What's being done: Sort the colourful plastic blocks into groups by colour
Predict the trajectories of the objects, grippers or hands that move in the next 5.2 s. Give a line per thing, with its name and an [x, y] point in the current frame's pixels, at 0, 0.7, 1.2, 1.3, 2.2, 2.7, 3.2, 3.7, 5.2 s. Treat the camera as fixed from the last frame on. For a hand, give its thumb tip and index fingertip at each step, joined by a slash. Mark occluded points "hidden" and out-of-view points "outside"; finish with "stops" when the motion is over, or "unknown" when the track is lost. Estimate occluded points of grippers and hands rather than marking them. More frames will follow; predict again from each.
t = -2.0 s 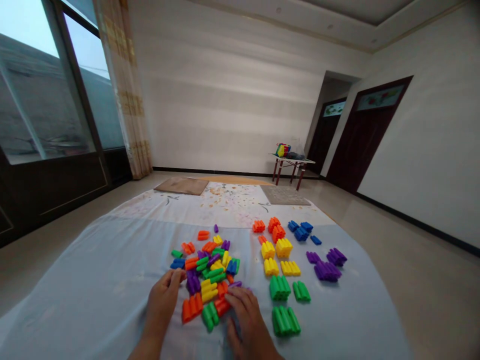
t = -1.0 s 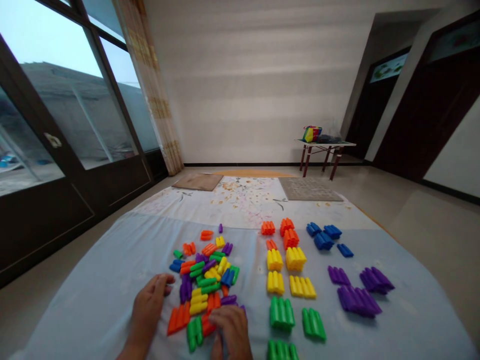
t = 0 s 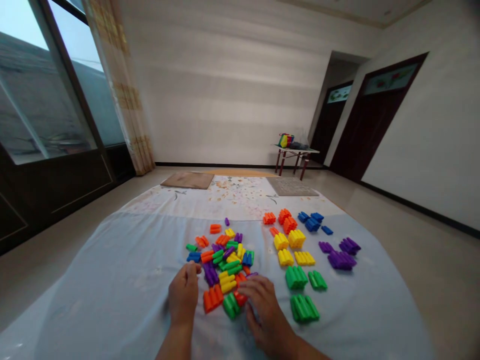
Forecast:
yellow three-peg block: [227, 282] [244, 288] [253, 329] [254, 327] [252, 294] [253, 292] [249, 278] [259, 290] [296, 232]
green two-peg block: hidden hidden [270, 338] [269, 327] hidden hidden [257, 315] stops
left hand: [192, 264]/[199, 270] [196, 262]/[200, 269] [195, 263]/[199, 267] [194, 261]/[198, 265] [217, 257]/[219, 259] [261, 278]/[258, 279] [249, 269]/[248, 266] [230, 254]/[228, 257] [190, 259]/[195, 256]
right hand: [249, 305]/[236, 293] [250, 286]/[239, 280] [260, 318]/[251, 302] [255, 338]/[251, 305] [257, 310]/[257, 278] [254, 306]/[259, 275] [262, 300]/[264, 273] [260, 304]/[263, 274] [304, 231]/[299, 222]

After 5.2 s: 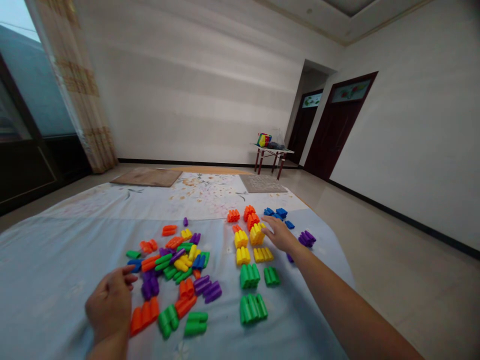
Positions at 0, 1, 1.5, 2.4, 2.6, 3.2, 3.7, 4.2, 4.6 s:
green two-peg block: hidden hidden hidden hidden hidden [205, 264] [196, 267] [234, 240] [271, 253]
yellow two-peg block: hidden hidden [180, 268] [199, 283] [199, 277] [212, 278] stops
orange single-peg block: [197, 274] hidden hidden hidden [209, 286] [223, 286] stops
right hand: [265, 229]/[261, 220] [183, 312]/[175, 300] [181, 276]/[178, 267] [190, 275]/[187, 268] [202, 262]/[187, 258] [210, 261]/[197, 256] [193, 260]/[197, 248] [236, 251]/[232, 232] [275, 262]/[270, 243]

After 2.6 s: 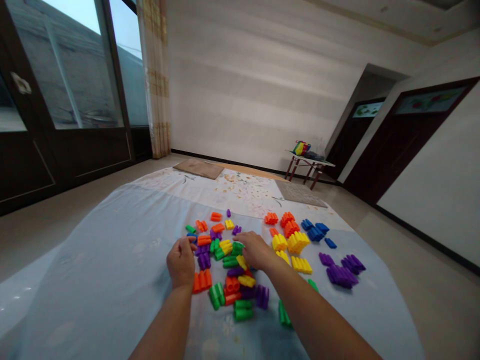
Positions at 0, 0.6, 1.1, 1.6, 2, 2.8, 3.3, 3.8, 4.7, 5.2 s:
green two-peg block: hidden [250, 252] [241, 252] [281, 238] [316, 261] [315, 283] stops
green two-peg block: [243, 310] [243, 310] [243, 310] [243, 310] [243, 310] [243, 310] [234, 321] [235, 317] [307, 305] [308, 302]
yellow two-peg block: [242, 262] [255, 266] stops
orange single-peg block: [249, 273] [263, 277] stops
left hand: [187, 239]/[194, 240] [189, 239]/[194, 239] [189, 238]/[195, 239] [191, 239]/[196, 237] [192, 239]/[196, 236] [192, 238]/[196, 237] [190, 239]/[195, 238] [195, 235]/[200, 233] [184, 243]/[188, 239] [188, 242]/[191, 243]
right hand: [247, 249]/[233, 242] [254, 250]/[242, 243] [240, 245]/[242, 236] [282, 249]/[278, 230] [319, 272]/[314, 251] [302, 282]/[294, 266] [243, 331]/[229, 322] [234, 335]/[233, 313] [319, 326]/[299, 297] [315, 297]/[304, 281]

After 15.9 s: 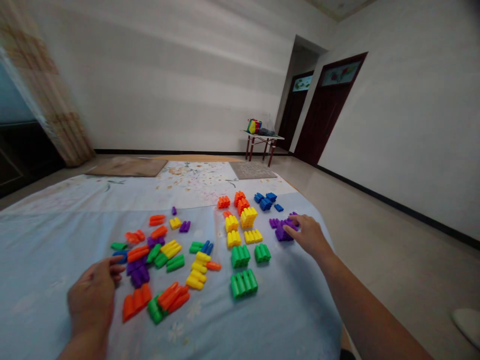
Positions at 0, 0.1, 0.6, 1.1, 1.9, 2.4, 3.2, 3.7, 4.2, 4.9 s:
orange two-peg block: [170, 295] [170, 295] [167, 300] [160, 301] [176, 306] [191, 257] [218, 219] [217, 214] [222, 216] [222, 216]
orange two-peg block: [178, 301] [178, 301] [175, 307] [172, 313] [168, 342] [178, 308] stops
yellow two-peg block: [196, 280] [196, 280] [196, 280] [196, 280] [196, 280] [196, 280] [196, 280] [196, 280] [196, 280] [179, 281]
yellow two-peg block: [201, 263] [201, 263] [201, 263] [201, 263] [201, 263] [201, 263] [201, 263] [201, 263] [201, 263] [190, 290]
right hand: [284, 226]/[287, 220] [275, 228]/[276, 220] [152, 318]/[166, 292] [162, 310]/[161, 294] outside/[163, 338] [194, 271]/[179, 250] [216, 215]/[212, 213] [221, 219]/[214, 217] [202, 263]/[201, 255] [184, 288]/[181, 274]

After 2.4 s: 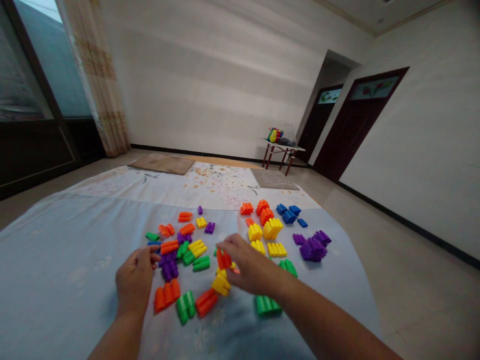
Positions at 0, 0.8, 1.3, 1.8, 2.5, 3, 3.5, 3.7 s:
orange two-peg block: [223, 259] [243, 224] [242, 219] [247, 222] stops
yellow two-peg block: [221, 285] [221, 285] [221, 285] [221, 285] [209, 281] [211, 280] [212, 289] [211, 291]
yellow two-peg block: [226, 267] [226, 267] [226, 267] [226, 267] [219, 292] hidden hidden hidden
orange single-peg block: [238, 274] [238, 274] [238, 274] [238, 274] hidden hidden hidden [209, 268]
right hand: [227, 274]/[214, 249] [242, 219]/[237, 217] [246, 224]/[239, 221] [230, 267]/[228, 258] [214, 289]/[211, 274] [209, 292]/[209, 271] [210, 308]/[205, 278] [209, 310]/[203, 282]

